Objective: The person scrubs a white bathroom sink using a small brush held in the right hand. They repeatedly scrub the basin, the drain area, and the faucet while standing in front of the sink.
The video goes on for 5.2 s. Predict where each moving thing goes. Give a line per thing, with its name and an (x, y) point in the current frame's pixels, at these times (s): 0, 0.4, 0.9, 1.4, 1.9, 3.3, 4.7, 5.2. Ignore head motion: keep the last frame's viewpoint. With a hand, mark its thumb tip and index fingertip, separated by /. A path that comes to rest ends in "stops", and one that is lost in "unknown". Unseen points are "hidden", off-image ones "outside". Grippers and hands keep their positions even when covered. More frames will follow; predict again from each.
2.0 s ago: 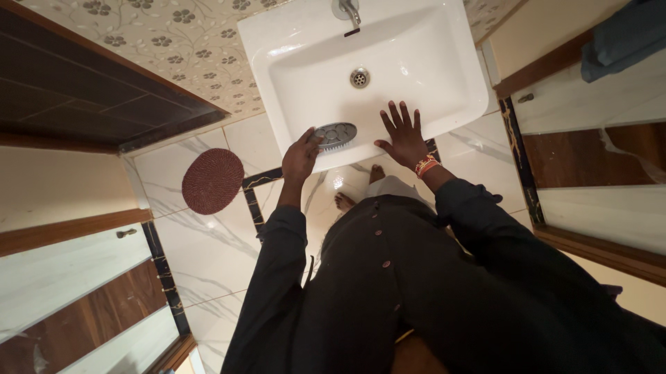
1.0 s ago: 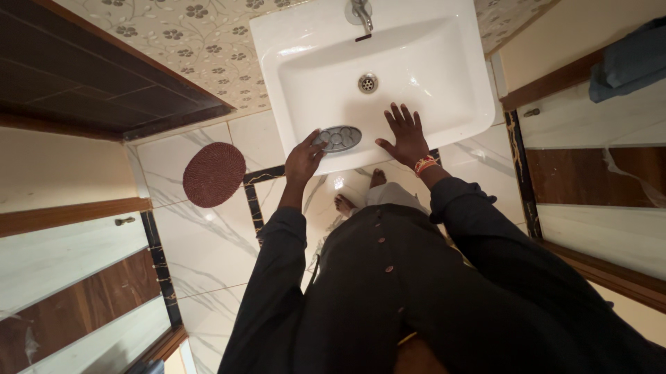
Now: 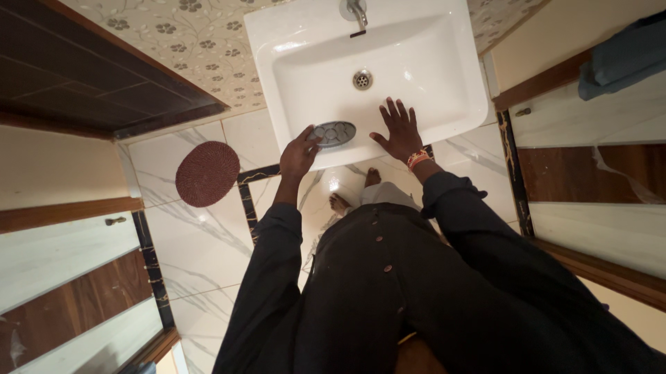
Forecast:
gray oval scrub brush: (331, 134) (359, 129) (431, 98) (357, 125) (400, 81) (347, 78) (373, 95) (385, 81)
left hand: (318, 147)/(321, 138) (344, 143)/(348, 132) (356, 127)/(353, 103) (323, 131)/(313, 112) (320, 132)/(308, 113) (300, 99)/(273, 70) (293, 94)/(287, 67) (297, 97)/(282, 66)
right hand: (372, 135)/(383, 106) (374, 129)/(378, 104) (430, 110)/(433, 93) (361, 137)/(359, 126) (388, 98)/(398, 64) (339, 97)/(333, 84) (365, 107)/(371, 85) (382, 81)/(389, 67)

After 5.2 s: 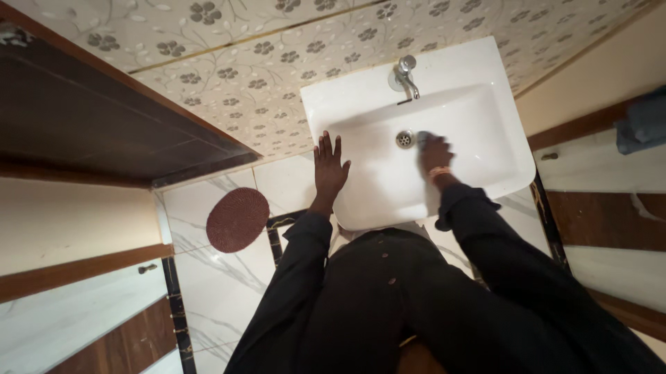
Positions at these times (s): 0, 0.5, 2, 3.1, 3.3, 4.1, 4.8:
gray oval scrub brush: (428, 144) (370, 158) (368, 102) (330, 99) (338, 93) (356, 87) (327, 101)
right hand: (425, 144)/(431, 132) (365, 173)/(366, 146) (373, 117)/(368, 91) (338, 110)/(320, 103) (345, 104)/(327, 94) (363, 97)/(349, 89) (331, 117)/(322, 101)

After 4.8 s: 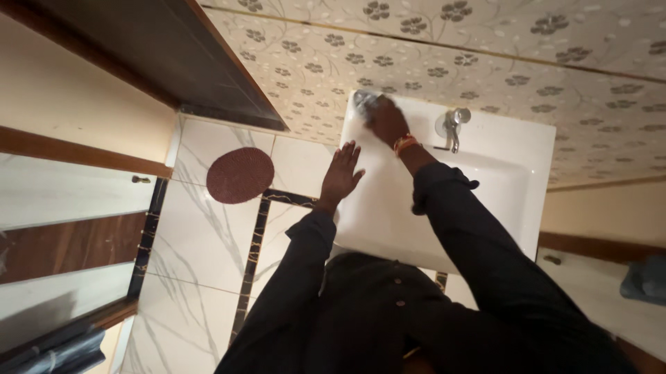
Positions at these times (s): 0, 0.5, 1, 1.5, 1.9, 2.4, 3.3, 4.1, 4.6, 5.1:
gray oval scrub brush: (369, 107) (362, 113) (417, 113) (431, 147) (487, 158) (480, 121) (528, 144) (493, 138) (488, 136) (519, 136)
right hand: (364, 124)/(364, 105) (367, 130)/(361, 113) (407, 124)/(420, 107) (418, 162)/(429, 144) (471, 168)/(489, 155) (470, 135)/(480, 119) (513, 155)/(527, 140) (484, 148)/(493, 133) (480, 151)/(492, 132) (497, 152)/(512, 134)

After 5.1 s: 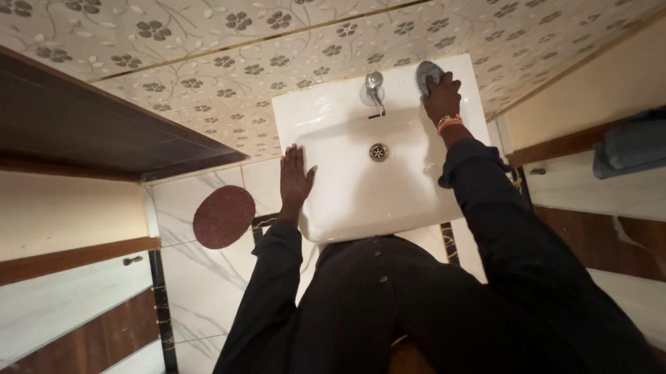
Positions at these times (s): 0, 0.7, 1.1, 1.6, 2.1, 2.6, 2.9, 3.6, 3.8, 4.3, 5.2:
gray oval scrub brush: (430, 79) (445, 99) (456, 157) (345, 208) (444, 187) (339, 205) (401, 192) (391, 197) (357, 199) (347, 201) (376, 188)
left hand: (315, 169)/(299, 149) (314, 170)/(299, 150) (316, 174)/(299, 153) (321, 196)/(308, 175) (324, 205)/(309, 183) (311, 210)/(306, 188) (315, 215)/(306, 192) (311, 219)/(307, 196) (314, 215)/(317, 193) (364, 210)/(350, 189) (389, 196)/(383, 181)
right hand: (419, 101)/(424, 80) (436, 118)/(441, 97) (457, 168)/(459, 158) (345, 217)/(343, 207) (430, 191)/(443, 187) (335, 213)/(337, 203) (390, 195)/(404, 193) (387, 202)/(392, 195) (352, 204)/(360, 192) (364, 216)/(372, 182) (456, 190)/(472, 164)

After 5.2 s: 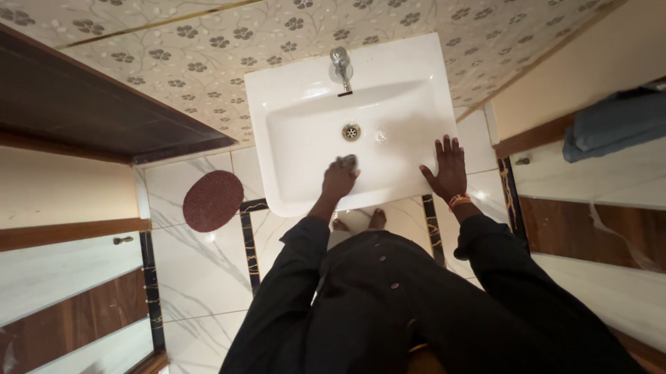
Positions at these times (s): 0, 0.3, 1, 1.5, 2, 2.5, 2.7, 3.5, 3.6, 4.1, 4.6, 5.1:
gray oval scrub brush: (347, 165) (337, 165) (415, 172) (318, 160) (356, 168) (339, 155) (400, 158) (317, 119) (337, 117) (383, 114) (349, 123) (374, 147)
left hand: (359, 173)/(353, 158) (341, 173)/(344, 158) (414, 187)/(423, 174) (325, 171)/(324, 155) (361, 175)/(369, 162) (347, 164)/(341, 144) (398, 168)/(407, 154) (329, 128)/(317, 112) (348, 124)/(339, 108) (391, 133)/(392, 104) (341, 133)/(343, 124) (372, 162)/(368, 134)
right hand: (421, 167)/(439, 140) (422, 166)/(440, 142) (428, 163)/(446, 139) (434, 166)/(446, 140) stops

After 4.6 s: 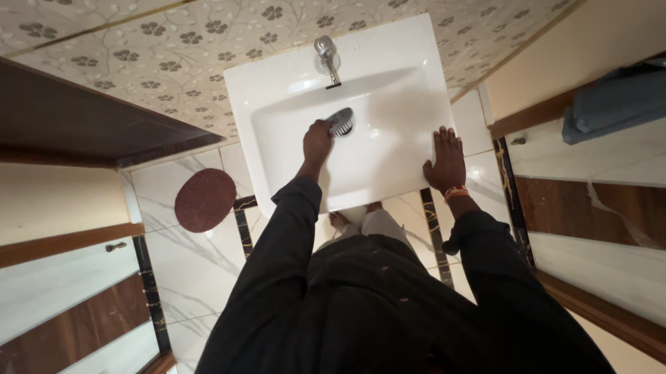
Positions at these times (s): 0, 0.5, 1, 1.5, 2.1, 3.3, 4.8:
gray oval scrub brush: (338, 121) (366, 144) (303, 131) (382, 152) (340, 151) (372, 141) (293, 151)
left hand: (331, 131)/(332, 123) (365, 159)/(359, 131) (309, 145)/(295, 123) (386, 167)/(374, 145) (351, 160)/(334, 144) (376, 148)/(380, 134) (302, 159)/(293, 140)

